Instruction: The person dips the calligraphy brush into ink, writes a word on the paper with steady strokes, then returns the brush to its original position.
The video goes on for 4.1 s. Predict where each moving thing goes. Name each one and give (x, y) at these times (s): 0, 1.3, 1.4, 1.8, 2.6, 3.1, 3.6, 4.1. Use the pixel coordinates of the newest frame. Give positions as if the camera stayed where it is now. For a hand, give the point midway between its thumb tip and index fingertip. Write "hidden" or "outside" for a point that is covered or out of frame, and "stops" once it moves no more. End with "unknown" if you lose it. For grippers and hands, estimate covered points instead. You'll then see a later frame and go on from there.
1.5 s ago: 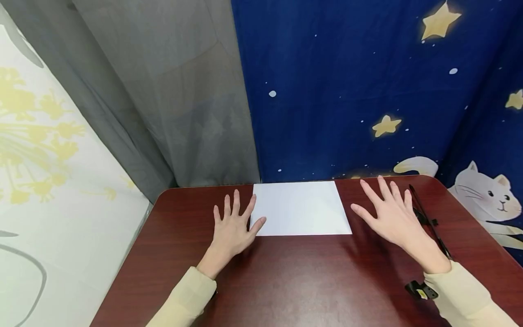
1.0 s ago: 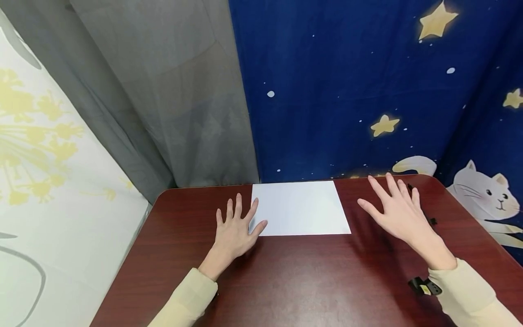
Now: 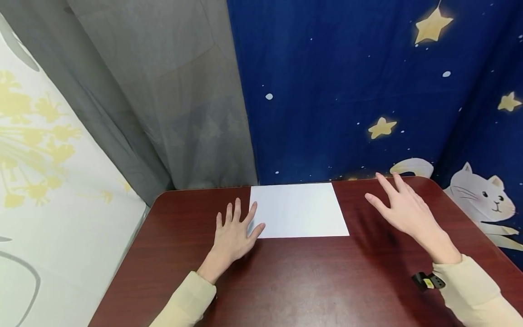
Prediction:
right hand: (369, 185) (387, 182) (389, 181) (394, 181) (408, 180) (411, 182) (415, 185) (415, 188)

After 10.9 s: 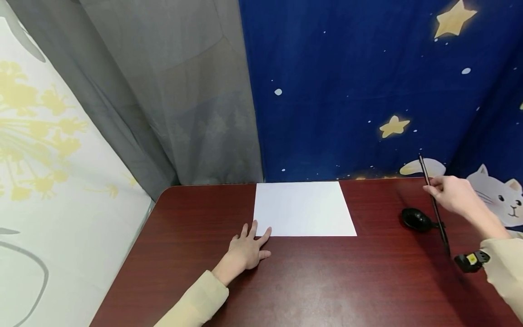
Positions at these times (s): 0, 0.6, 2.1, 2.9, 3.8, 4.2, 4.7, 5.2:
dark wooden calligraphy brush: (434, 202) (441, 189) (462, 161) (463, 163) (452, 176) (450, 178) (447, 181) (445, 183)
right hand: (424, 188) (435, 175) (465, 149) (464, 157) (455, 171) (452, 175) (448, 180) (446, 183)

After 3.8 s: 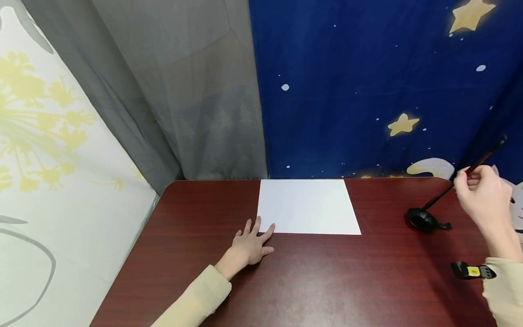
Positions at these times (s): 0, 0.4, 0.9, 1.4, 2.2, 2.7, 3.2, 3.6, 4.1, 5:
right hand: (466, 172) (463, 176) (458, 181) (456, 184) (457, 185) (460, 185) (461, 185) (462, 185) (463, 185) (463, 177)

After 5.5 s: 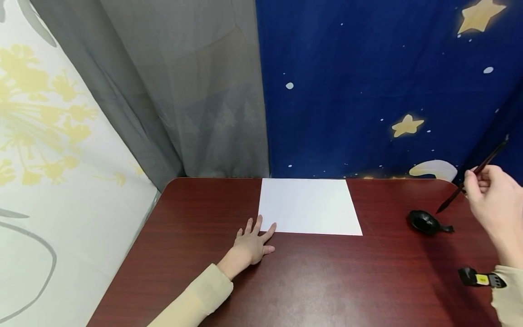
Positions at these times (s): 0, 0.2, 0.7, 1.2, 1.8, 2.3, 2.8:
dark wooden calligraphy brush: (472, 176) (472, 174) (472, 165) (472, 156) (458, 149) (442, 143) (420, 137)
right hand: (473, 173) (473, 170) (472, 162) (470, 154) (453, 147) (434, 142) (413, 138)

